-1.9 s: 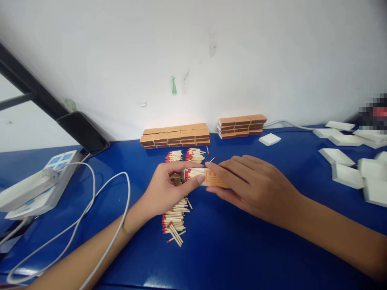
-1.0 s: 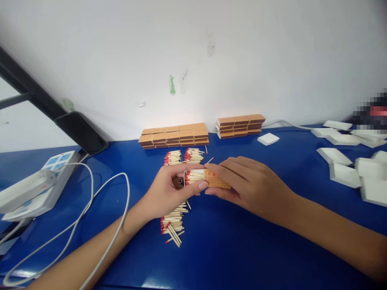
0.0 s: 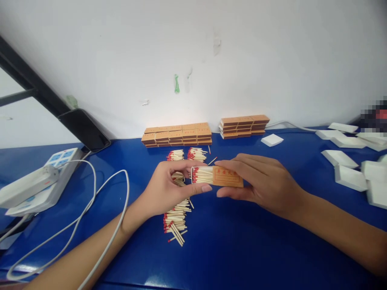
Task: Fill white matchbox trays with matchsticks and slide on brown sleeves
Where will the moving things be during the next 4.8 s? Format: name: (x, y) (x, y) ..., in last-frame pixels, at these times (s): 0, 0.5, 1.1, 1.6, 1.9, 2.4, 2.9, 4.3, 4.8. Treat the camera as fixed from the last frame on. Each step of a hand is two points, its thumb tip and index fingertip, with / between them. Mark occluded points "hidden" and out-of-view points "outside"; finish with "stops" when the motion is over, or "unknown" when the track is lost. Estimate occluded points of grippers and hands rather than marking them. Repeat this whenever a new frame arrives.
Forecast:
white tray full of matchsticks: (203, 175) (206, 180) (216, 179) (217, 191) (218, 200) (211, 189) hidden hidden hidden
brown matchbox sleeve: (227, 177) (229, 182) (234, 181) (223, 226) (232, 198) (227, 188) (175, 136) (201, 120) (200, 121)
left hand: (212, 189)/(208, 167) (220, 199)/(213, 172) (218, 195)/(219, 170) (222, 248)/(219, 198) (227, 233)/(221, 176) (221, 208)/(219, 182) (174, 147)/(170, 139) (203, 120)/(202, 120) (180, 150)/(185, 144)
right hand: (217, 193)/(217, 168) (213, 203)/(221, 173) (226, 208)/(219, 167) (220, 236)/(210, 208) (228, 238)/(221, 184) (223, 226)/(218, 168) (225, 175)/(227, 156) (230, 141)/(238, 149) (284, 116)/(284, 122)

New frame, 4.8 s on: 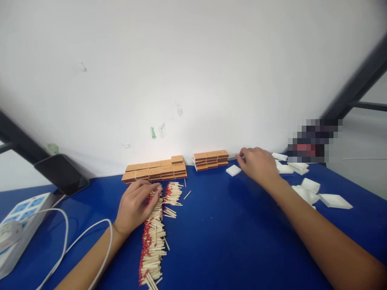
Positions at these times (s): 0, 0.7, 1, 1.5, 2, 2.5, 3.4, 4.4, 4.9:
white matchbox tray: (285, 168) hidden hidden hidden (249, 162) (212, 201) (212, 216) stops
white matchbox tray: (233, 170) (233, 170) (233, 170) (233, 170) (233, 170) (233, 170) (233, 172) (226, 175) hidden
left hand: (159, 191)/(163, 186) (165, 199)/(171, 191) (165, 199)/(172, 193) (165, 200)/(171, 193) (166, 202)/(172, 195) (170, 203)/(175, 197) (172, 206)/(177, 201) (173, 207)/(177, 203) (171, 204)/(175, 199)
right hand: (239, 156)/(241, 159) (259, 159)/(277, 161) (262, 161)/(275, 163) (265, 163)/(276, 165) (240, 156)/(243, 157) (205, 184)/(212, 192) (226, 167)/(234, 165) (221, 179)/(228, 173) (210, 207)/(207, 194)

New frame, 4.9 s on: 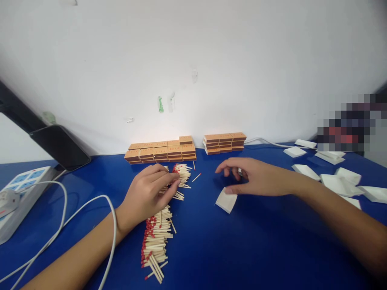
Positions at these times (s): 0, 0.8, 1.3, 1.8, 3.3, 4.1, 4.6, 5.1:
white matchbox tray: (226, 201) (174, 163) (178, 166) (178, 167) (195, 191) (178, 166) (176, 164) (179, 170)
red-tipped matchstick: (197, 177) (197, 177) (197, 177) (195, 179) (196, 194) hidden hidden hidden
small bunch of matchsticks: hidden hidden hidden hidden hidden (176, 196) (180, 195) (191, 190)
left hand: (177, 183)/(183, 179) (171, 173)/(167, 163) (176, 177)/(171, 165) (174, 176)/(172, 165) (192, 201)/(195, 186) (176, 175)/(172, 165) (173, 174)/(169, 163) (178, 178)/(173, 167)
right hand: (223, 190)/(219, 177) (198, 161)/(193, 162) (197, 169)/(202, 173) (200, 176)/(202, 180) (205, 187)/(207, 194) (197, 183)/(199, 189) (191, 195)/(192, 200) (199, 185)/(201, 190)

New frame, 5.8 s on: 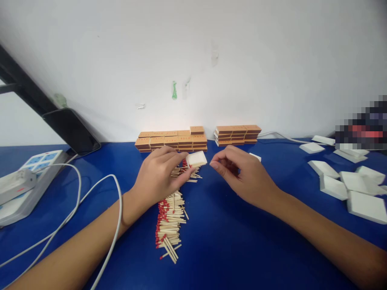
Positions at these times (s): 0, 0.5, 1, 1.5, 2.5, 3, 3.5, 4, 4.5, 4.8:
white matchbox tray: (197, 160) (188, 154) (200, 166) (189, 152) (187, 151) (189, 155) (192, 159) (205, 174) (191, 154) (192, 154)
small bunch of matchsticks: (191, 180) (194, 185) (203, 165) hidden hidden hidden hidden hidden hidden hidden
red-tipped matchstick: hidden hidden hidden (189, 187) (187, 186) (194, 189) (204, 179) (206, 173) hidden hidden
left hand: (194, 170)/(191, 157) (187, 162)/(182, 151) (198, 175)/(197, 162) (186, 161)/(183, 152) (185, 158)/(181, 150) (187, 162)/(182, 153) (192, 167)/(186, 159) (202, 182)/(203, 168) (189, 162)/(185, 152) (190, 162)/(186, 154)
right hand: (212, 164)/(213, 168) (202, 181)/(204, 185) (211, 163)/(210, 167) (201, 176)/(204, 180) (192, 188)/(192, 183) (198, 187)/(202, 190) (210, 176)/(213, 182) (212, 171)/(211, 173) (197, 178)/(194, 173) (197, 176)/(200, 177)

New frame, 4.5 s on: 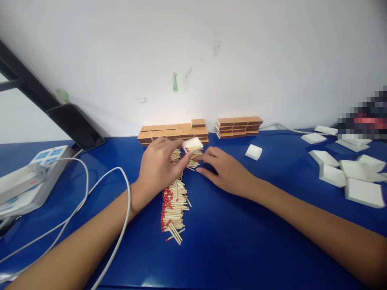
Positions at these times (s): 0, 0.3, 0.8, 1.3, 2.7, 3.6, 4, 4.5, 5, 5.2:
white matchbox tray: (193, 145) (193, 145) (193, 147) (194, 151) (207, 157) (210, 159) (204, 153) stops
small bunch of matchsticks: (193, 165) (194, 165) (199, 164) (212, 160) (215, 145) (209, 157) hidden hidden hidden hidden
left hand: (191, 153)/(187, 144) (192, 153)/(187, 145) (193, 154)/(187, 147) (194, 156)/(188, 151) (204, 167)/(201, 155) (207, 168)/(206, 156) (202, 161)/(199, 151) stops
right hand: (199, 169)/(196, 164) (199, 166)/(201, 167) (207, 163)/(209, 167) (221, 158)/(222, 161) (221, 150)/(221, 155) (223, 159)/(216, 158) (219, 162)/(217, 164) (215, 172)/(218, 175) (211, 175)/(215, 174) (215, 172)/(216, 174)

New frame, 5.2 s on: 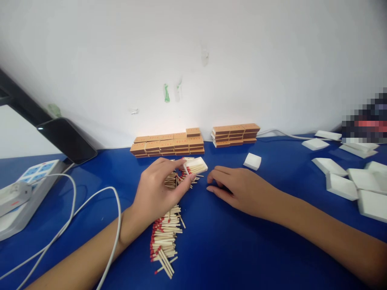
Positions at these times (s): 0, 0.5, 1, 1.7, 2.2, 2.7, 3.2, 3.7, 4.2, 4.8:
white matchbox tray: (195, 166) (198, 170) (199, 173) (191, 161) (189, 161) (185, 156) (187, 161) (198, 170) stops
red-tipped matchstick: hidden hidden hidden hidden (212, 177) (214, 179) (207, 165) (211, 166) hidden hidden
red-tipped matchstick: hidden hidden hidden hidden hidden hidden hidden (229, 193) (231, 194) (218, 171)
left hand: (194, 175)/(191, 165) (195, 179)/(192, 167) (196, 181)/(193, 168) (189, 172)/(186, 163) (188, 170)/(184, 162) (184, 165)/(177, 157) (186, 170)/(182, 160) (193, 181)/(194, 165) stops
right hand: (211, 186)/(213, 188) (210, 188)/(212, 193) (210, 188)/(212, 192) (210, 185)/(208, 187) (215, 173)/(213, 175) (220, 176)/(223, 181) (214, 165)/(216, 170) (219, 165)/(222, 170) (224, 181)/(240, 190) (224, 171)/(228, 177)

